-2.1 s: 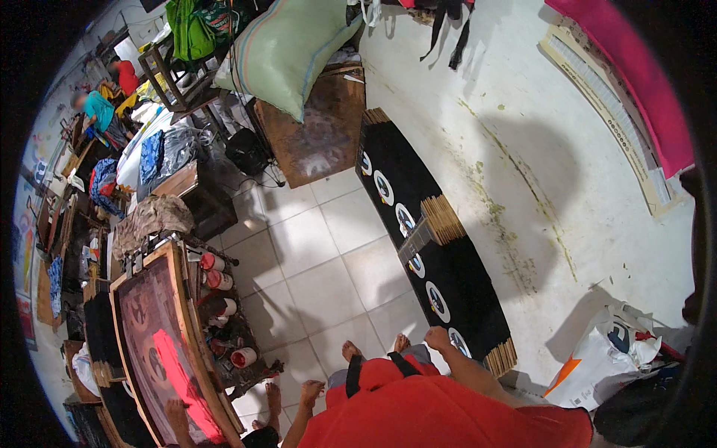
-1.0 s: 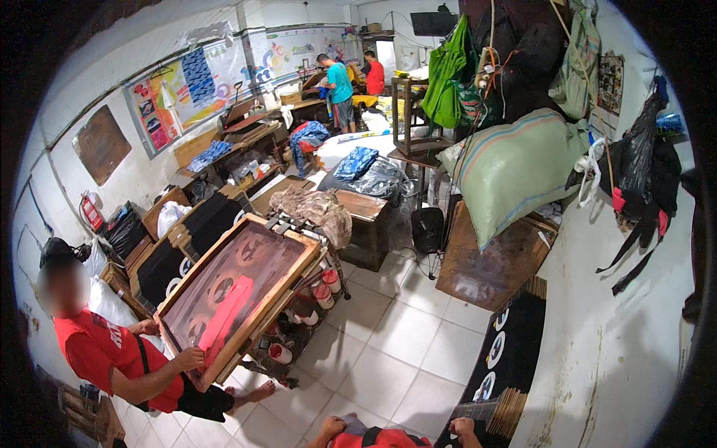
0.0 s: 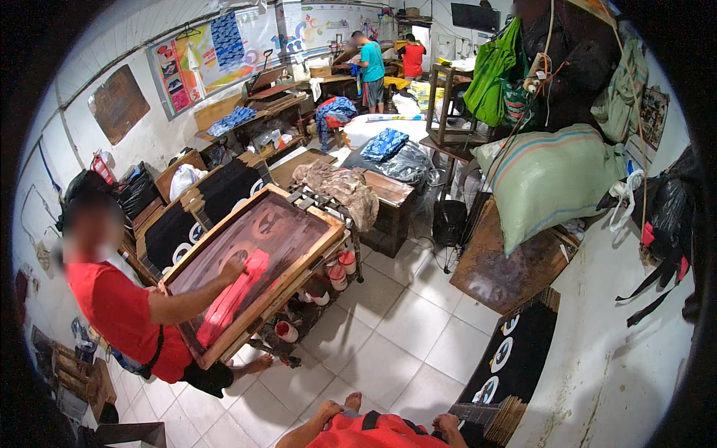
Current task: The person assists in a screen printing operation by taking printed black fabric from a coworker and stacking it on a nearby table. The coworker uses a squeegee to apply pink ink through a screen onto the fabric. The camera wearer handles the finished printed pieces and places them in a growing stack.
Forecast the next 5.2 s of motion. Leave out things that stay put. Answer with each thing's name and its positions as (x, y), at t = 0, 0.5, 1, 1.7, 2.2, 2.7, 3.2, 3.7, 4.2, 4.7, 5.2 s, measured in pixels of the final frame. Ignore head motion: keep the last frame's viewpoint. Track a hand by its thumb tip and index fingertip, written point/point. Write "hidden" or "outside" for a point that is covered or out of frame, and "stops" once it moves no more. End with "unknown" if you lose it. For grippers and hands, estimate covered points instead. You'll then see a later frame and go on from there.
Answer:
left hand: (344, 411)/(340, 409) (343, 414)/(339, 414) (345, 414)/(341, 414) (345, 417)/(341, 416) (342, 417)/(337, 416) (341, 417)/(337, 415) (340, 416)/(337, 417) (297, 408)/(300, 410) (264, 386)/(264, 388) (278, 387)/(278, 390) (238, 383)/(239, 384)
right hand: (438, 417)/(435, 419) (431, 431)/(431, 435) (430, 432)/(432, 435) (431, 427)/(435, 430) (428, 428)/(429, 431) (429, 423)/(427, 428) (429, 423)/(428, 426) (425, 416)/(424, 418) (375, 361)/(374, 360) (388, 418)/(389, 418) (369, 369)/(368, 371)

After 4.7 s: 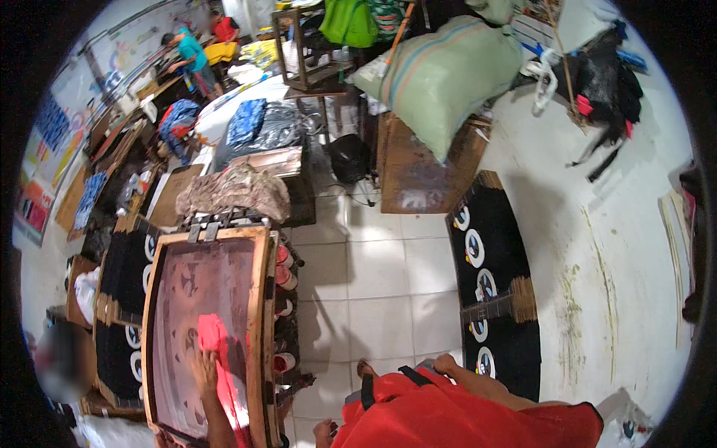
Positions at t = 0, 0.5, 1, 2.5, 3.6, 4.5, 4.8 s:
board with cat-printed black fabric: hidden hidden (252, 367) (480, 279) (478, 290) (480, 267) (477, 249)
left hand: (331, 418)/(332, 420) (299, 445)/(300, 445) outside (387, 183)/(346, 167) (511, 295)/(516, 277) (422, 381)/(412, 383) (416, 382)/(408, 385)
right hand: (436, 368)/(436, 367) (391, 345)/(391, 346) (273, 363)/(274, 361) (524, 368)/(523, 348) (511, 317)/(514, 301) (498, 276)/(502, 271) (494, 260)/(498, 258)

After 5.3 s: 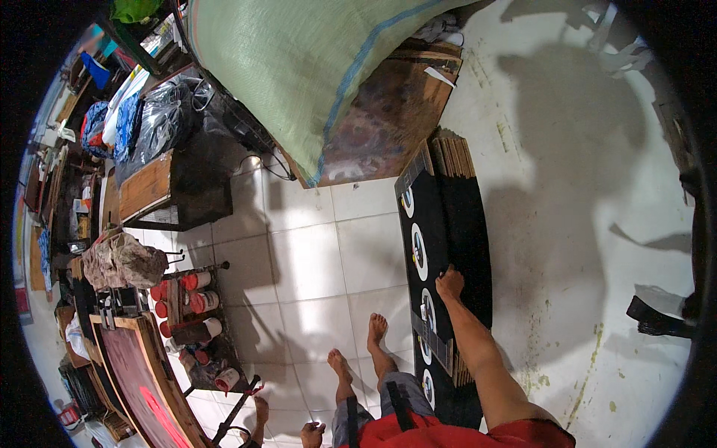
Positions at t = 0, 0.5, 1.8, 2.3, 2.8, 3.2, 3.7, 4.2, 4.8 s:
board with cat-printed black fabric: (420, 251) (420, 255) (404, 359) stops
left hand: (322, 427)/(319, 425) (321, 427)/(319, 426) (299, 421)/(299, 420) (299, 423)/(298, 420) (297, 415)/(297, 413) (304, 409)/(306, 410) (367, 419)/(367, 420) (356, 428)/(360, 429) (310, 435)/(315, 436)
right hand: (441, 274)/(449, 271) (438, 278)/(449, 271) (419, 410)/(426, 406) (412, 413)/(417, 409) (423, 401)/(428, 398) (408, 363)/(413, 361) (365, 306)/(364, 307) (387, 327)/(392, 331) (362, 395)/(360, 392)

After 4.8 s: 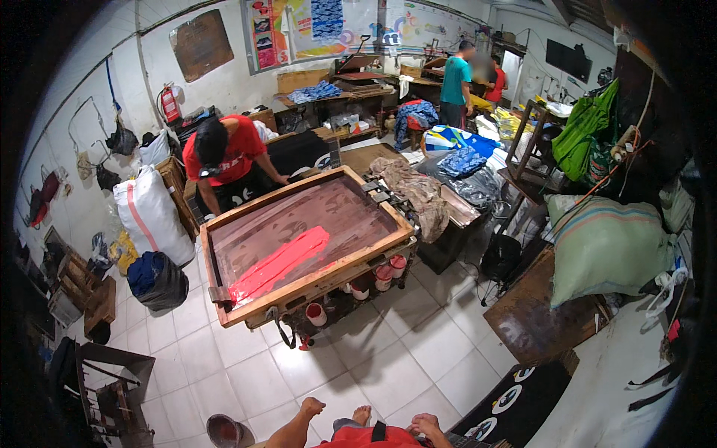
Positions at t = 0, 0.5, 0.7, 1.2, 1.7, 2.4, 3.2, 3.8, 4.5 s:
left hand: (327, 405)/(324, 409) (357, 426)/(351, 428) (361, 426)/(355, 426) (360, 432)/(358, 429) (360, 429)/(358, 428) (369, 411)/(364, 407) (379, 398)/(373, 400) (379, 398)/(372, 397) (374, 394)/(371, 394)
right hand: (417, 422)/(417, 420) (439, 443)/(441, 441) outside outside (448, 446)/outside outside outside (438, 435)/(434, 436) (424, 445)/(424, 446)

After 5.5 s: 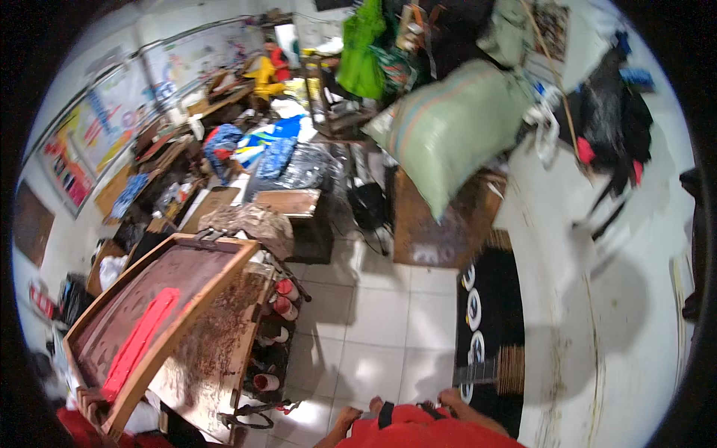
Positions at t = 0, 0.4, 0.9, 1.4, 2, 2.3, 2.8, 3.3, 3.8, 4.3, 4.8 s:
left hand: (362, 412)/(360, 413) (357, 423)/(356, 424) (352, 411)/(353, 412) (375, 443)/(369, 443) (375, 442)/(371, 440) (370, 441)/(370, 436) (368, 439)/(366, 438) outside unknown
right hand: (438, 399)/(441, 400) (432, 418)/(432, 418) (440, 413)/(440, 414) (456, 447)/(457, 446) (453, 416)/(450, 420) (447, 428)/(448, 426) (444, 429)/(446, 429) (449, 429)/(451, 429) (453, 438)/(452, 436) (449, 419)/(445, 423) (449, 431)/(452, 431)

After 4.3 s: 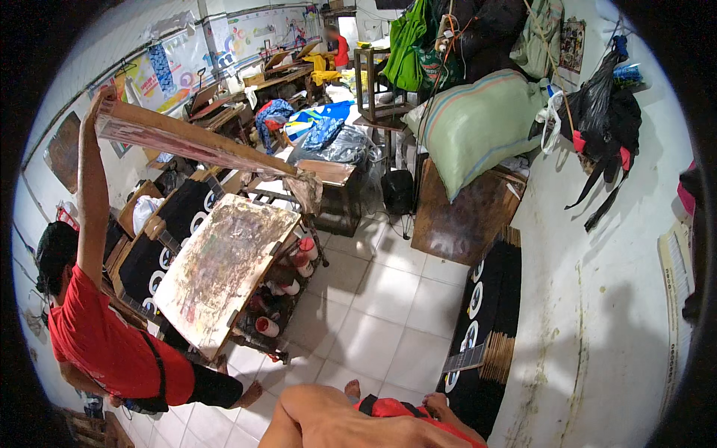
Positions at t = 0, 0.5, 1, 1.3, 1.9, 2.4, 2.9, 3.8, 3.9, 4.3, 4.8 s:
right hand: (426, 396)/(422, 400) (425, 412)/(428, 414) (426, 413)/(430, 413) (423, 409)/(426, 409) (420, 408)/(423, 407) (424, 410)/(427, 411) (426, 408)/(427, 411) (427, 400)/(424, 401) (427, 403)/(424, 403) (427, 408)/(428, 409) (428, 406)/(430, 406)

